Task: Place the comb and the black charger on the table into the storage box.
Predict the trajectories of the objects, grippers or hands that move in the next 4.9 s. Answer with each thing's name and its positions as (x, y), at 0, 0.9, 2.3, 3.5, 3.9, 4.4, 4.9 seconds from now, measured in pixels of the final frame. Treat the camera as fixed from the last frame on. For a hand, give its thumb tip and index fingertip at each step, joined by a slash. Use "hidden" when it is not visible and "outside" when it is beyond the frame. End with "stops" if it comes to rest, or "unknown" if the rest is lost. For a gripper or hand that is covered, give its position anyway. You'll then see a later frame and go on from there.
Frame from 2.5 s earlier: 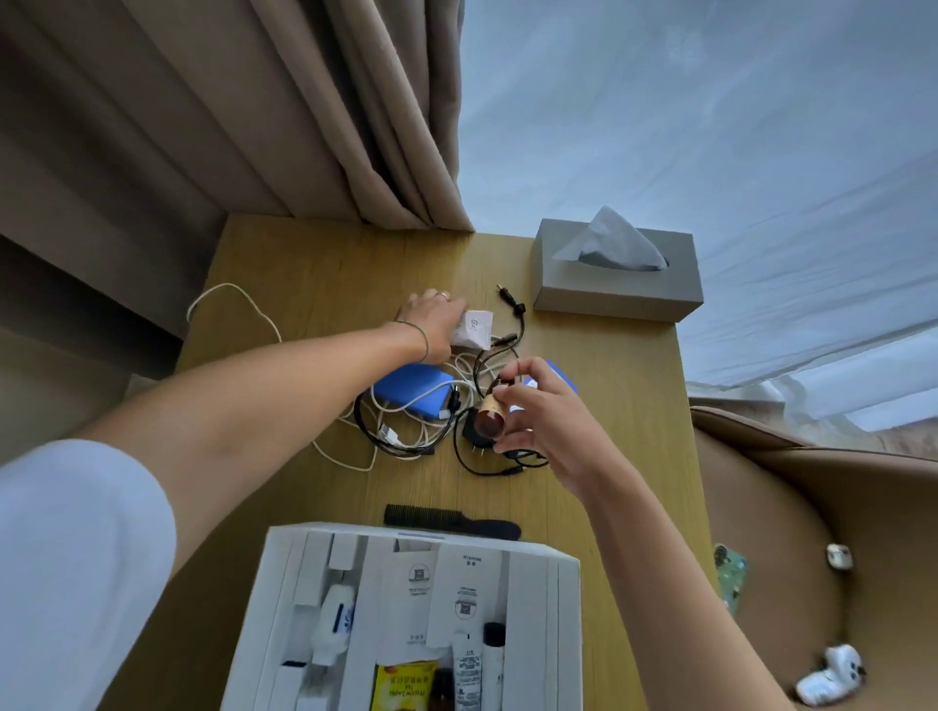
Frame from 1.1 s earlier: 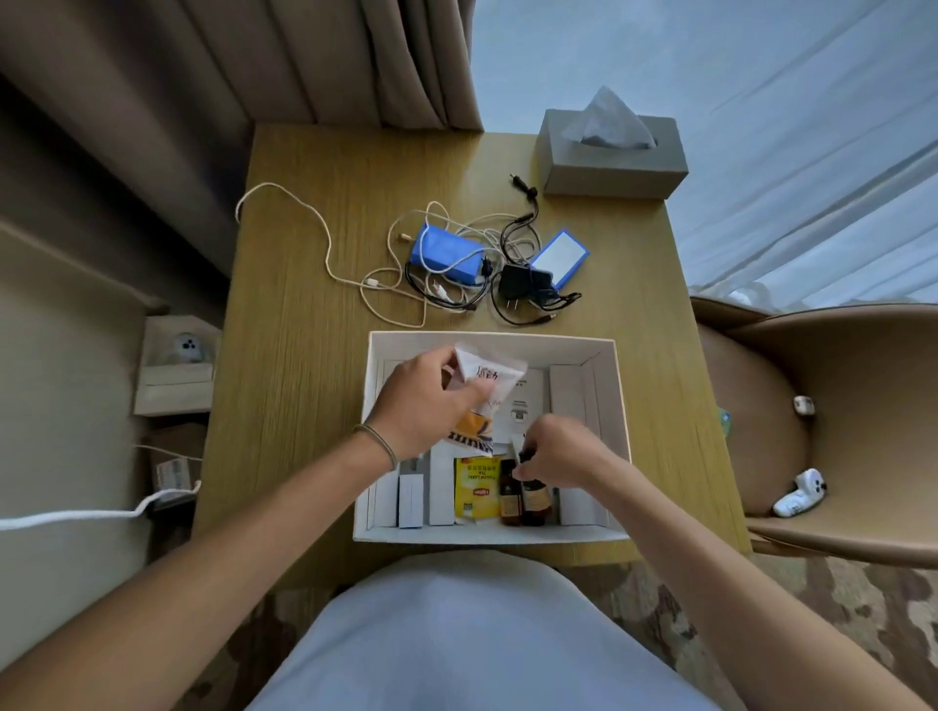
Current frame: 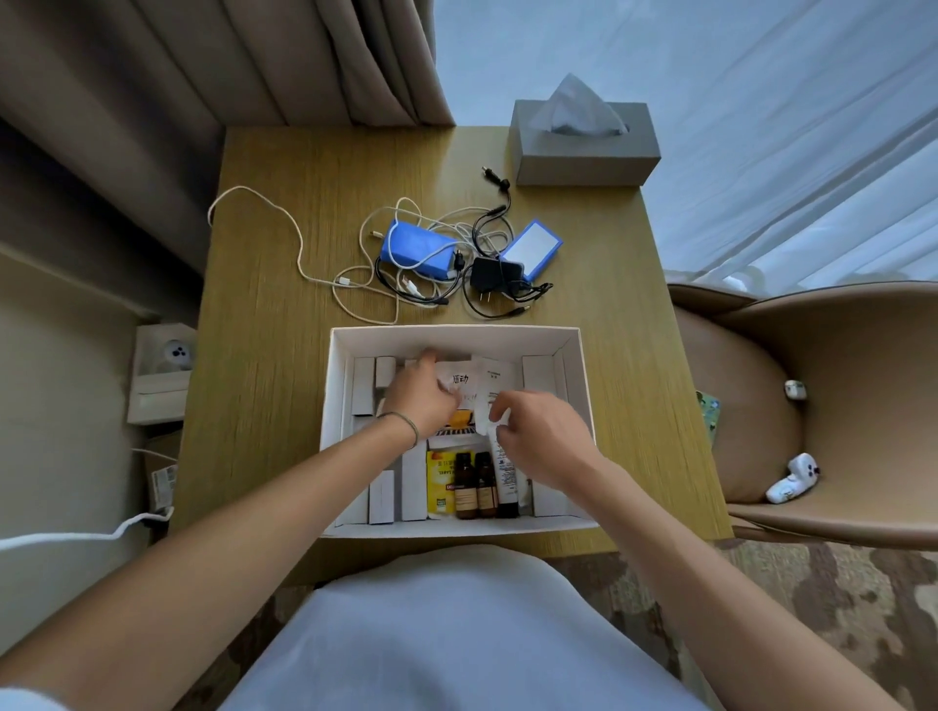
black comb: hidden hidden (453, 289) (570, 325) (522, 416) (522, 447) (522, 447)
black charger with cord: (495, 276) (495, 276) (495, 276) (496, 230) (477, 234) (433, 235) (349, 209)
left hand: (458, 391)/(446, 364) (420, 271)/(425, 267) (440, 254)/(446, 257) (507, 257)/(496, 224) (500, 270)/(487, 224) (473, 266)/(471, 226) (369, 194)/(386, 192)
right hand: (506, 420)/(492, 410) (486, 316)/(475, 320) (482, 291)/(477, 304) (560, 336)/(551, 359) (522, 413)/(525, 426) (437, 319)/(441, 276) (452, 338)/(432, 350)

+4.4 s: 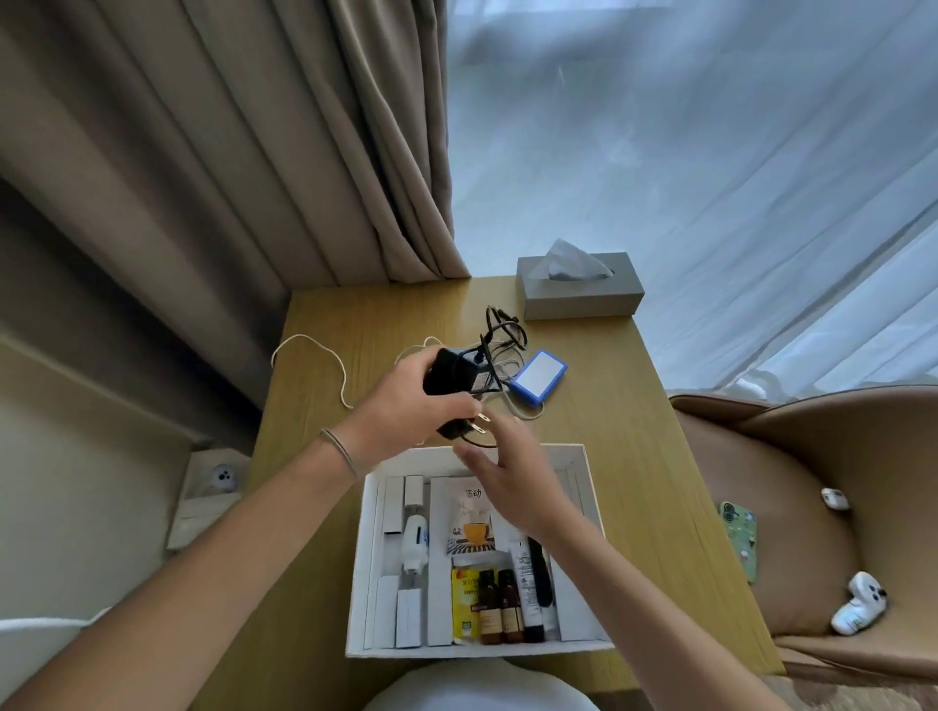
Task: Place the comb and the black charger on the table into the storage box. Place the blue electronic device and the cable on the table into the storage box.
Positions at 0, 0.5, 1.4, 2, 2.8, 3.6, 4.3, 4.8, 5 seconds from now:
black charger with cord: (450, 378) (390, 363) (436, 434) (453, 499) (478, 576) (471, 607) (466, 596) stops
blue battery pack with white label: (538, 377) (538, 377) (538, 377) (538, 377) (538, 377) (538, 377) (523, 384) (523, 389) (524, 367)
left hand: (480, 403)/(478, 372) (403, 358)/(415, 352) (432, 422)/(435, 418) (444, 473)/(442, 473) (430, 516)/(439, 500) (427, 480)/(439, 468) (447, 386)/(459, 385) (433, 370)/(448, 371) (425, 362)/(450, 355)
right hand: (455, 443)/(458, 407) (469, 458)/(453, 469) (449, 467)/(458, 499) (475, 443)/(483, 474) (472, 568)/(483, 554) (467, 536)/(498, 553) (543, 386)/(527, 356) (544, 386)/(523, 358) (529, 378)/(526, 334)

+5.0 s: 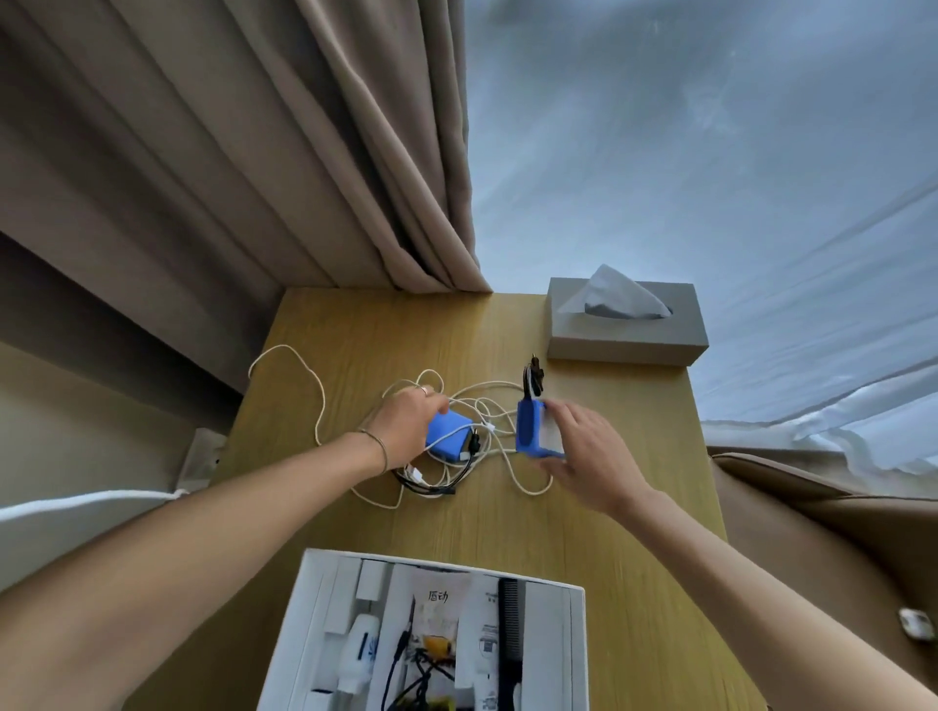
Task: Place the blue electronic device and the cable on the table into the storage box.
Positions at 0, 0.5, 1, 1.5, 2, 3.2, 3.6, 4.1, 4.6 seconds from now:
blue battery pack with white label: (535, 428) (550, 424) (556, 449) (549, 479) (522, 535) outside outside outside outside
plain blue battery pack: (448, 434) (451, 435) (447, 403) (356, 346) (359, 362) (315, 477) stops
left hand: (408, 417)/(443, 407) (427, 449)/(456, 412) (445, 437)/(445, 389) (399, 364)/(344, 325) (359, 403)/(328, 336) (321, 494)/(289, 478) (328, 501)/(292, 483) (332, 498)/(297, 478) (335, 503)/(301, 477)
right hand: (533, 459)/(539, 399) (535, 463)/(551, 403) (533, 483)/(589, 399) (530, 511)/(579, 401) (498, 561)/(560, 435) outside/(397, 679) outside/(421, 666) (494, 659)/(505, 678) (512, 637)/(505, 650)

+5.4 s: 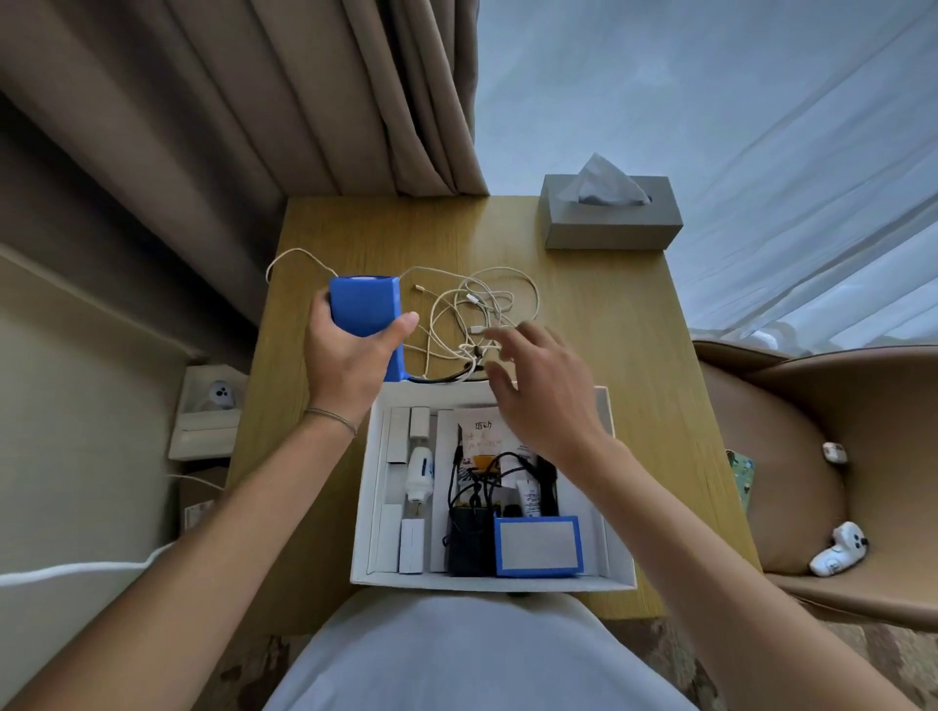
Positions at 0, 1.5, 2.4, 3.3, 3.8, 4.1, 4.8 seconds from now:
plain blue battery pack: (368, 320) (308, 292) (516, 446) (519, 469) (504, 468) stops
long white cable: (444, 323) (444, 323) (444, 323) (444, 323) (444, 323) (443, 332) (453, 263)
left hand: (414, 315)/(363, 289) (355, 294)/(309, 243) (519, 471)/(529, 415) (508, 479)/(518, 440) (482, 352)/(489, 355) (493, 372)/(476, 373) (439, 196)/(480, 203)
right hand: (487, 361)/(482, 331) (425, 369)/(460, 384) (543, 461)/(531, 475) (560, 477)/(559, 481) (558, 349)/(539, 351) (546, 337)/(526, 338) (433, 325)/(424, 279)

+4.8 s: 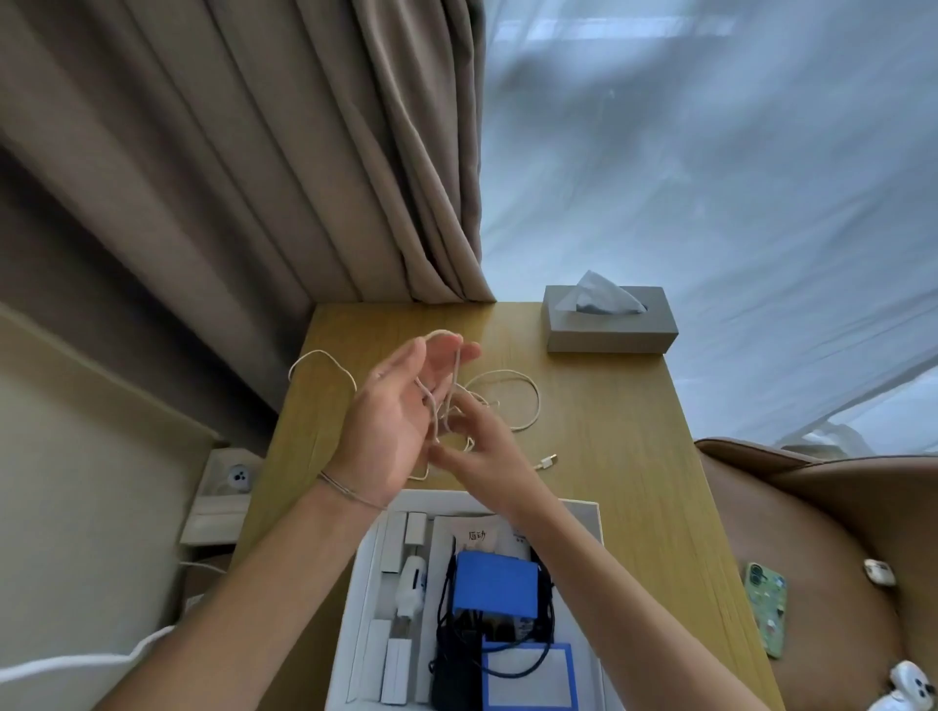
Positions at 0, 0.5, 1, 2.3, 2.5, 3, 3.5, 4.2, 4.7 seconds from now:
long white cable: (440, 390) (343, 458) (311, 434) (281, 445) (253, 440) (398, 503) (365, 529) (476, 598) (478, 601)
left hand: (420, 346)/(459, 347) (378, 406)/(359, 388) (340, 405)/(339, 457) (288, 391)/(325, 403) (257, 386)/(287, 407) (410, 461)/(439, 472) (366, 507)/(372, 522) (463, 607)/(463, 564) (457, 582)/(447, 574)
right hand: (418, 448)/(411, 407) (468, 406)/(480, 439) (437, 430)/(455, 461) (508, 425)/(512, 457) (569, 392)/(562, 428) (400, 513)/(430, 556) (561, 465)/(560, 497) (515, 553)/(511, 559) (520, 546)/(550, 581)

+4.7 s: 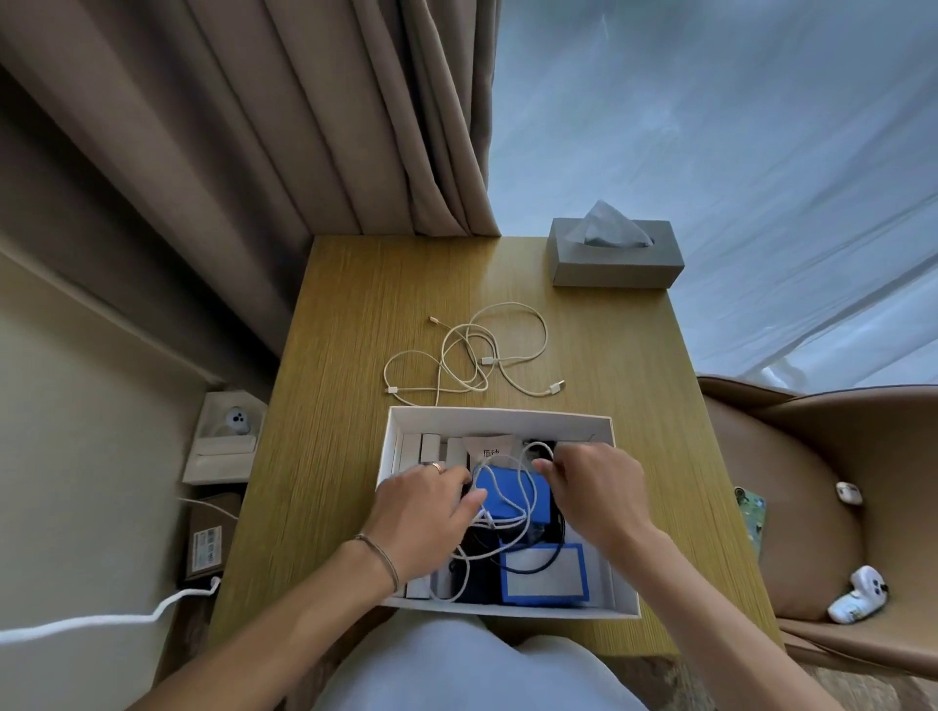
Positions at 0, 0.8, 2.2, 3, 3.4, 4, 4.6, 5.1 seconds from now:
white USB cable: (519, 339) (534, 317) (444, 230) (347, 255) (340, 288) (301, 323) (353, 375) (425, 415)
left hand: (483, 483)/(470, 480) (515, 345)/(522, 352) (357, 218)/(340, 249) (431, 319)/(430, 357) (295, 296)/(259, 333) (369, 308)/(387, 342) (428, 414)/(373, 435) (399, 373)/(369, 411)
right hand: (539, 454)/(568, 484) (565, 347)/(558, 353) (518, 301)/(544, 324) (429, 343)/(470, 364) (515, 306)/(528, 332) (405, 388)/(400, 407) (471, 381)/(470, 380) (442, 435)/(433, 437)

